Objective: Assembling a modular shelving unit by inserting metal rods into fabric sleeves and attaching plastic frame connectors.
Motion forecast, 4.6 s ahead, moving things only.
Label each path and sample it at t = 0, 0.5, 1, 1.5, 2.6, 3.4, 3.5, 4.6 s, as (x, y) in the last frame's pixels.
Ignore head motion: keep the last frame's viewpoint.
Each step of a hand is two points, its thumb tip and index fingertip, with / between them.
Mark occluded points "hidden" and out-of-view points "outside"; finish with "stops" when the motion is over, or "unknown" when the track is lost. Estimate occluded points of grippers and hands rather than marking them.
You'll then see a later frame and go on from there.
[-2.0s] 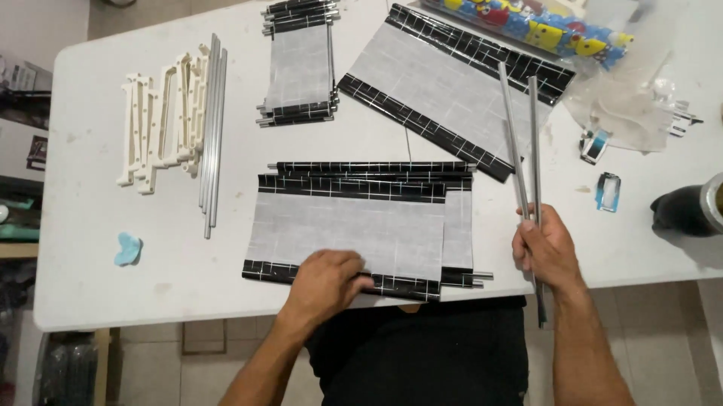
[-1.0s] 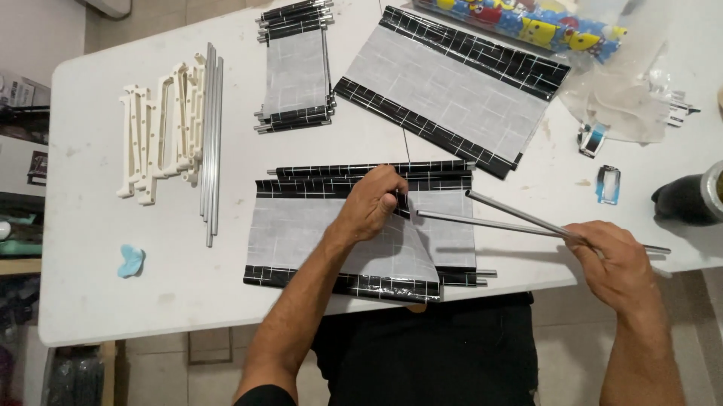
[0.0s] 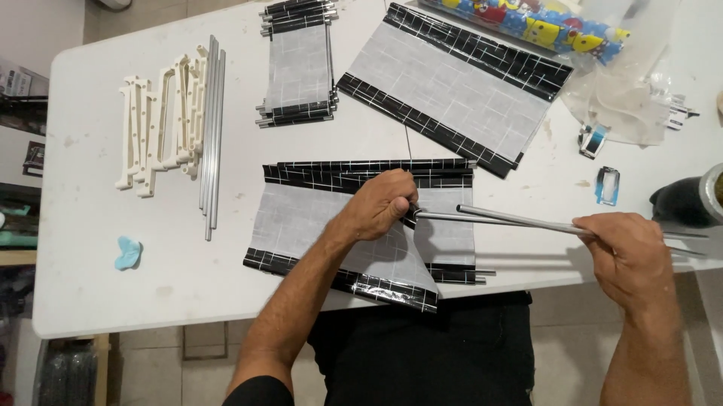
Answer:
gray fabric panel with black checked edges: (337, 233) (332, 231) (340, 232) (335, 232) (333, 197) (335, 198) (335, 197) (354, 210)
silver metal rod: (559, 226) (574, 235) (518, 195) (380, 183) hidden hidden hidden hidden
silver metal rod: (582, 231) (576, 232) (436, 154) (472, 143) (547, 297) (558, 273) (560, 270) (367, 250)
left hand: (399, 202)/(404, 209) (427, 213)/(416, 206) (432, 192)/(429, 188) (425, 180)/(419, 177) (405, 262)/(403, 253) (405, 251)/(401, 244) (406, 251)/(400, 249) (442, 243)/(443, 241)
right hand: (586, 230)/(576, 224) (570, 243)/(569, 223) (451, 178)/(445, 169) (477, 175)/(469, 164) (538, 302)/(532, 287) (532, 276)/(524, 262) (533, 274)/(525, 260) (477, 224)/(468, 214)

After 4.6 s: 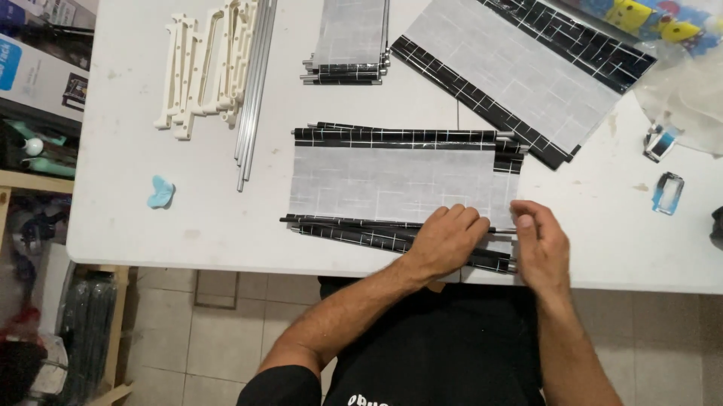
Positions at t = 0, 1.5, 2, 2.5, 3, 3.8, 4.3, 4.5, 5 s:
gray fabric panel with black checked edges: (393, 182) (415, 191) (415, 191) (415, 191) (415, 191) (415, 191) hidden hidden hidden
gray fabric panel with black checked edges: (523, 72) (523, 72) (523, 72) (523, 72) (523, 72) (461, 123) (403, 210) (394, 208) (396, 209)
silver metal rod: hidden (276, 79) (286, 89) (290, 101) (691, 228) (630, 255) (581, 214) (588, 235) (599, 241)
silver metal rod: hidden hidden (281, 98) (291, 115) (698, 234) (632, 281) (595, 239) (609, 251) (617, 257)
left hand: (481, 228)/(482, 227) (271, 124)/(259, 128) (283, 129)/(270, 132) (303, 133)/(299, 125) (504, 173)/(516, 166) (451, 114)/(451, 119) (444, 216)/(428, 210) (488, 175)/(484, 157) (481, 189)/(477, 162)
right hand: (524, 214)/(514, 203) (530, 232)/(543, 208) (531, 231)/(543, 207) (553, 225)/(562, 206) (612, 242)/(598, 242) (606, 273)/(590, 265) (576, 232)/(573, 228) (585, 248)/(592, 234) (599, 248)/(597, 238)

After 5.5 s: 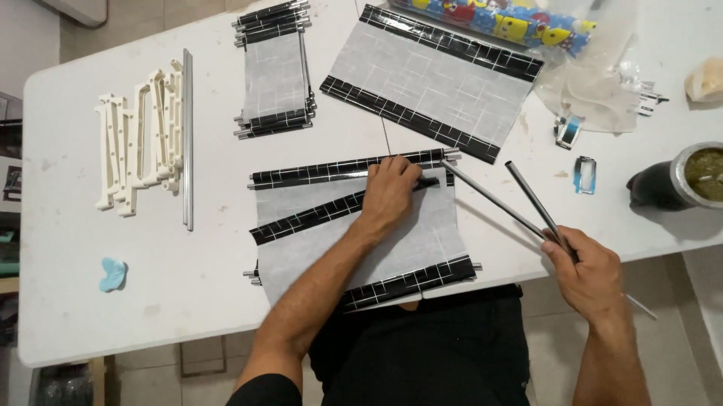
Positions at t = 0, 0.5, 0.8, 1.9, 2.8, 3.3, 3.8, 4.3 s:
gray fabric panel with black checked edges: (359, 255) (336, 236) (328, 236) (326, 237) (294, 230) (336, 227) (321, 227) (319, 223)
silver metal rod: (548, 239) (539, 234) (528, 232) (552, 232) (480, 189) (329, 181) (315, 180) (311, 176)
silver metal rod: (568, 248) (563, 244) (560, 245) (580, 243) (572, 195) (450, 190) (532, 236) (554, 278)
left hand: (420, 178)/(421, 178) (383, 186)/(394, 186) (382, 196)/(394, 195) (397, 202)/(399, 202) (388, 192)/(380, 188) (429, 183)/(424, 183) (393, 186)/(391, 179) (403, 263)/(398, 257)
right hand: (546, 245)/(545, 233) (541, 241)/(535, 226) (535, 240)/(527, 226) (554, 236)/(546, 225) (551, 192)/(551, 187) (434, 189)/(438, 184) (510, 223)/(503, 218) (518, 277)/(514, 273)

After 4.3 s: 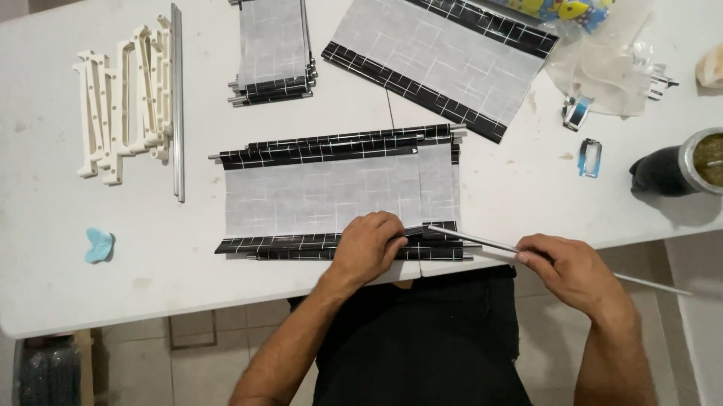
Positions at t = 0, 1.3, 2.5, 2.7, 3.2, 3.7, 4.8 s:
gray fabric panel with black checked edges: (320, 197) (340, 198) (356, 197) (358, 188) (360, 189) (360, 189) hidden
gray fabric panel with black checked edges: (439, 61) (439, 61) (439, 61) (439, 61) (445, 46) (438, 76) (364, 201)
silver metal rod: (312, 148) (333, 157) hidden hidden hidden hidden hidden
silver metal rod: (556, 258) (501, 224) (365, 243) (363, 239) hidden hidden hidden
silver metal rod: (176, 103) (176, 103) (176, 103) (176, 103) (176, 103) (176, 103) (195, 118)
silver metal rod: (181, 105) (181, 105) (181, 105) (181, 105) (181, 105) (181, 105) (211, 114)
left hand: (405, 240)/(400, 234) (441, 227)/(441, 225) (405, 275)/(435, 230) (424, 254)/(435, 228) (401, 75)/(407, 75) (404, 62)/(405, 60) (206, 175)/(202, 180)
right hand: (520, 257)/(515, 253) (447, 216)/(444, 206) (480, 217)/(480, 193) (481, 221)/(480, 196) (477, 223)/(480, 205) (506, 209)/(499, 193) (463, 218)/(481, 184)

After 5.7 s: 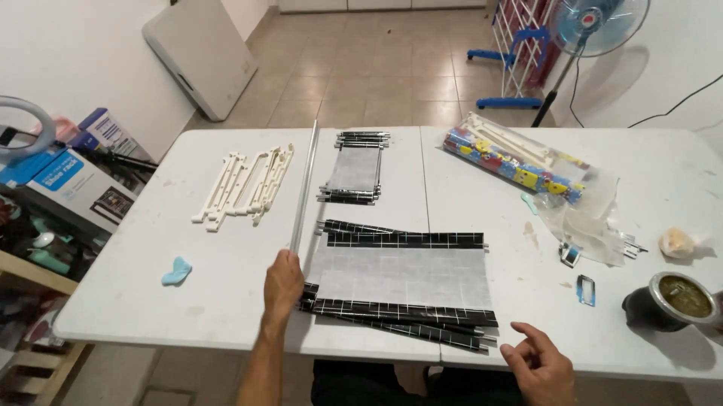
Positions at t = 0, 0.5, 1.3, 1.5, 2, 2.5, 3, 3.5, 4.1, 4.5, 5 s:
gray fabric panel with black checked edges: (401, 276) (401, 276) (388, 286) (384, 283) (379, 276) (378, 274) (362, 284) (337, 276) (366, 277) stops
silver metal rod: (300, 214) (501, 272) (551, 324) (554, 328) (532, 317) (567, 323) (524, 307) (460, 292) (391, 240) hidden hidden
silver metal rod: (304, 214) (505, 275) (566, 332) (566, 332) (543, 320) (563, 321) (526, 295) (534, 298) (530, 272) (557, 350) (554, 363)
left hand: (289, 252)/(298, 267) (445, 371)/(435, 375) (441, 257)/(452, 259) (441, 251)/(438, 257) (431, 254)/(428, 264) (442, 257)/(436, 264) (446, 281)/(441, 278) (412, 270)/(408, 266) (442, 243)/(436, 243) (436, 324)/(434, 306) (433, 320)/(429, 316)
right hand: (506, 347)/(513, 327) (486, 285)/(474, 276) (553, 331)/(548, 338) (550, 325)/(545, 321) (527, 319)/(521, 314) (545, 321)/(538, 310) (501, 292)/(501, 294) (520, 295)/(519, 298) (512, 268)/(518, 267) (539, 349)/(536, 343) (531, 364)/(525, 358)

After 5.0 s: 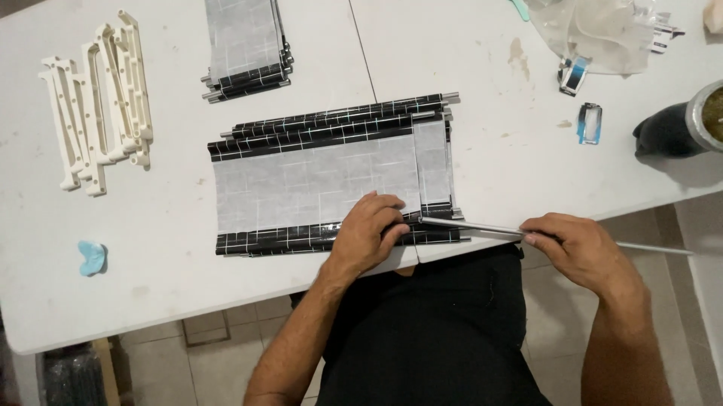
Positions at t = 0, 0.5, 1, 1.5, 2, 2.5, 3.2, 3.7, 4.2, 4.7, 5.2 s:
gray fabric panel with black checked edges: (314, 188) (315, 187) (314, 187) (315, 186) (329, 177) (340, 177) (348, 185) (339, 160) stops
silver metal rod: (556, 237) (567, 230) (568, 233) (568, 214) (480, 212) (365, 223) hidden hidden hidden hidden hidden
white plastic frame connector: hidden hidden hidden hidden hidden hidden (119, 98) (119, 98) (126, 94) (313, 134) (439, 191)
left hand: (408, 228)/(404, 221) (406, 226)/(401, 220) (406, 223)/(398, 218) (418, 231)/(413, 218) (430, 219)/(426, 213) (441, 219)/(434, 215) (284, 250)/(242, 215) (225, 202)/(201, 189) (133, 118)/(133, 128) (266, 180)/(270, 163) (320, 195)/(291, 145)
right hand: (527, 240)/(520, 230) (531, 235)/(525, 223) (530, 236)/(526, 223) (518, 227)/(515, 215) (437, 218)/(440, 201) (484, 189)/(478, 179) (441, 199)/(457, 153) (481, 122)/(470, 115) (484, 122)/(481, 117) (500, 123)/(477, 124) (480, 218)/(473, 210)

